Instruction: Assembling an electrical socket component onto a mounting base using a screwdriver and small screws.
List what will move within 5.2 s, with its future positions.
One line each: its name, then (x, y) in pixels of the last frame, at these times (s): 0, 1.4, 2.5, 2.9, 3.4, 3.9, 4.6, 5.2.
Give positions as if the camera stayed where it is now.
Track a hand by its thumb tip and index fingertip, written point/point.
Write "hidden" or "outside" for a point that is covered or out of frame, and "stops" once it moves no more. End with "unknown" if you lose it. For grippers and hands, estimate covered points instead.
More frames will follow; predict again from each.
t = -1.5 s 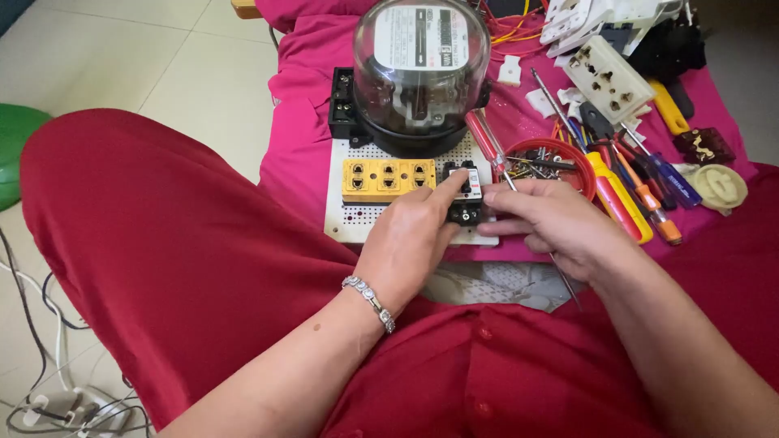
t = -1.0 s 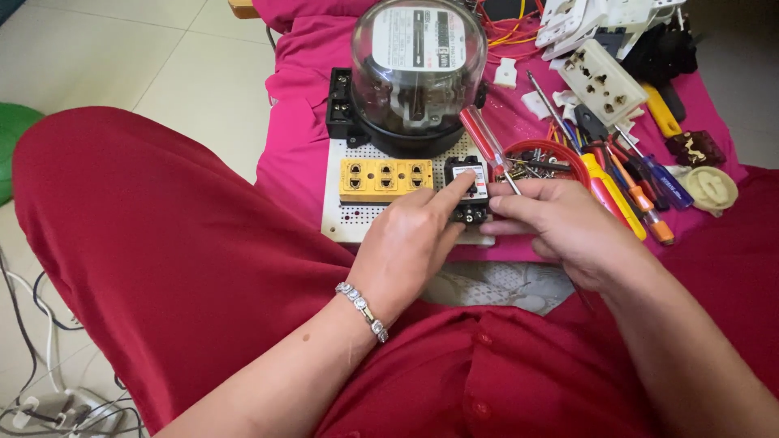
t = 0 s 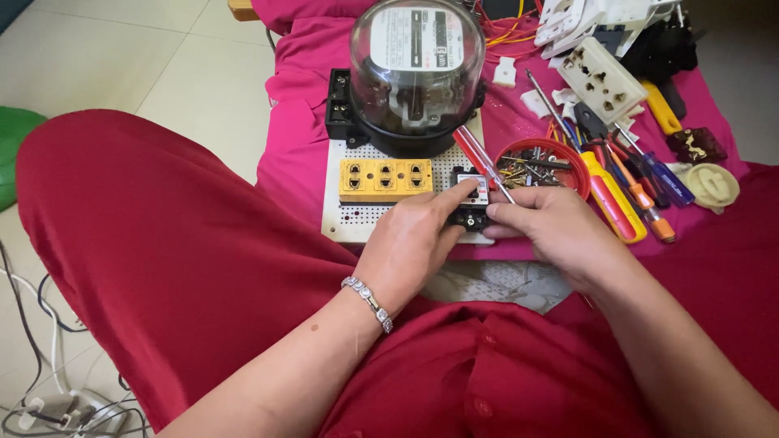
red-handled screwdriver: (504, 190) (503, 179) (502, 191) (542, 156) (627, 105) (576, 111) (514, 123) (520, 130)
right hand: (498, 214)/(490, 202) (494, 201)/(486, 192) (493, 211)/(487, 206) (527, 161)/(518, 172) (615, 102)/(576, 123) (550, 118)/(529, 141) (492, 172)/(483, 156) (494, 186)/(484, 180)

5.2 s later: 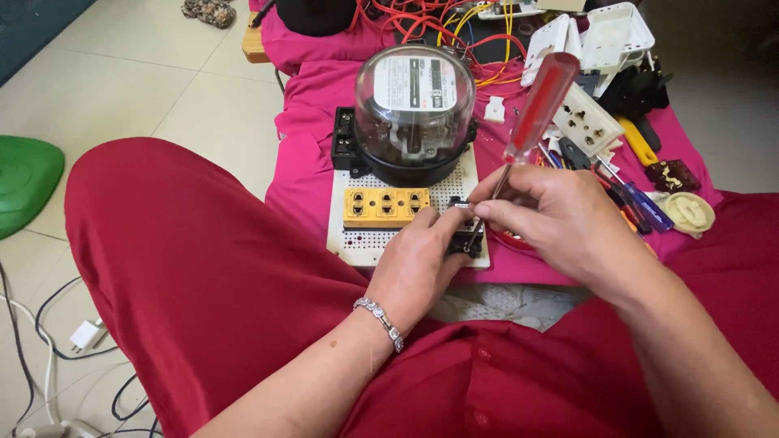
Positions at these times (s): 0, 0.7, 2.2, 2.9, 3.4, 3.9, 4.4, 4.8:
red-handled screwdriver: (509, 164) (521, 156) (539, 150) (532, 159) (522, 162) (521, 160) (513, 164) (521, 156)
left hand: (457, 263)/(466, 217) (455, 262)/(465, 217) (454, 260)/(469, 214) (453, 261)/(466, 214) (452, 261)/(464, 219) (454, 261)/(464, 217) (472, 242)/(469, 232) (473, 241)/(471, 236)
right hand: (488, 213)/(479, 207) (483, 215)/(487, 205) (492, 209)/(499, 209) (484, 216)/(500, 215) (481, 221)/(491, 217) (482, 221)/(490, 214) (474, 226)/(484, 214) (498, 140)/(461, 74)

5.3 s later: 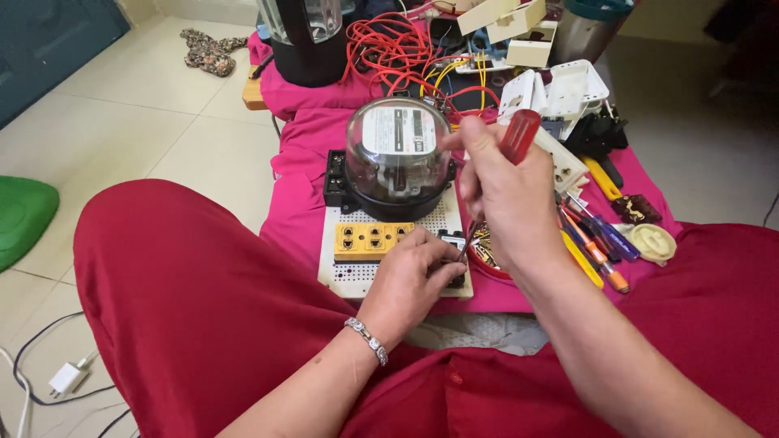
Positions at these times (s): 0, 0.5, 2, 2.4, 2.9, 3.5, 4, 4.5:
red-handled screwdriver: (491, 195) (480, 197) (478, 211) (479, 211) (479, 211) (493, 199) stops
left hand: (457, 269)/(457, 265) (457, 272)/(457, 262) (454, 275)/(455, 266) (453, 277)/(451, 269) (452, 281)/(452, 270) (446, 286)/(443, 265) (443, 289)/(436, 257) (445, 289)/(465, 240)
right hand: (476, 123)/(448, 148) (472, 204)/(463, 173) (480, 220)/(465, 192) (485, 215)/(462, 188) (478, 223)/(469, 192) (481, 215)/(484, 188) (489, 211)/(488, 179) (488, 208)/(485, 184)

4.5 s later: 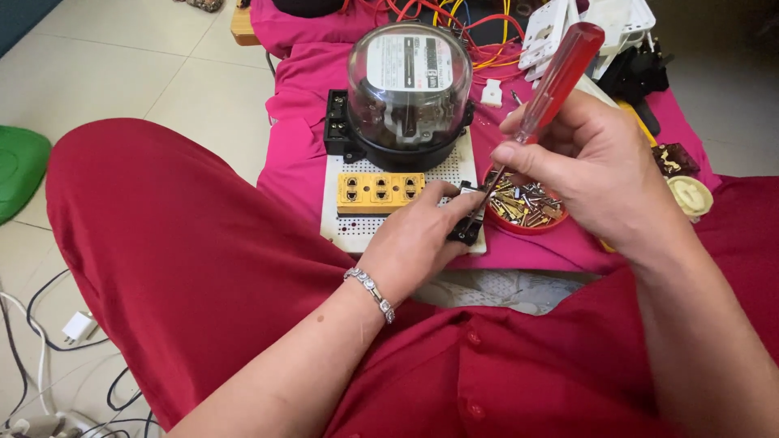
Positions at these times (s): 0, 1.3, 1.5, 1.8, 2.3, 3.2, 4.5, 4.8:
red-handled screwdriver: (517, 146) (514, 144) (516, 142) (499, 151) (498, 149) (498, 150) (504, 143) (488, 153)
left hand: (455, 249)/(478, 196) (453, 249)/(464, 201) stops
right hand: (509, 158)/(506, 129) (501, 137)/(505, 121) (504, 130)/(506, 120) (499, 159)/(485, 120) (505, 153)/(497, 103) (491, 157)/(479, 123) (489, 152)/(491, 106) (491, 157)/(482, 123)

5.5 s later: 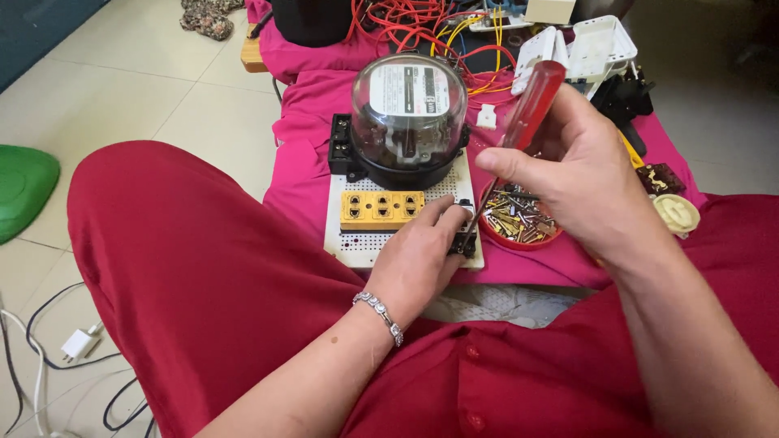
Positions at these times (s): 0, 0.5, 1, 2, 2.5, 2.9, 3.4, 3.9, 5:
red-handled screwdriver: (503, 163) (506, 163) (504, 159) (499, 156) (507, 162) (514, 164) (488, 170) (504, 160) (502, 164)
left hand: (454, 263)/(463, 216) (453, 263)/(464, 216) (467, 260)/(464, 218) (465, 247)/(461, 220) (458, 267)/(464, 218) (454, 262)/(465, 217) (454, 262)/(464, 211) (453, 263)/(466, 215) (444, 263)/(467, 215)
right hand: (489, 162)/(501, 113) (492, 167)/(482, 132) (483, 162)/(494, 141) (500, 163)/(509, 139) (497, 164)/(509, 129) (507, 175)/(499, 140) (485, 182)/(479, 140) (494, 161)/(488, 131) (483, 174)/(493, 125)

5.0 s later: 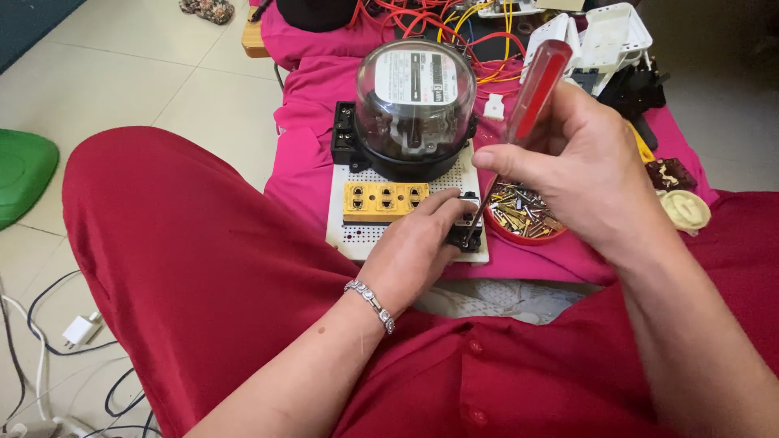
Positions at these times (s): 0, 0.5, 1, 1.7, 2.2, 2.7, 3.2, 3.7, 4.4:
red-handled screwdriver: (506, 155) (521, 151) (499, 158) (492, 160) (503, 154) (499, 157) (506, 159) (483, 158) (486, 164)
left hand: (445, 256)/(469, 207) (445, 254)/(469, 208) (459, 256)/(466, 209) (464, 250)/(465, 208) (463, 249)/(465, 209) (462, 250)/(467, 208) (462, 250)/(467, 209) (475, 225)/(470, 209) (470, 226)/(479, 217)
right hand: (487, 165)/(498, 114) (494, 153)/(508, 131) (494, 161)/(480, 135) (489, 166)/(492, 128) (487, 159)/(491, 111) (484, 163)/(479, 137) (490, 159)/(483, 135) (466, 166)/(465, 138) (500, 170)/(472, 122)

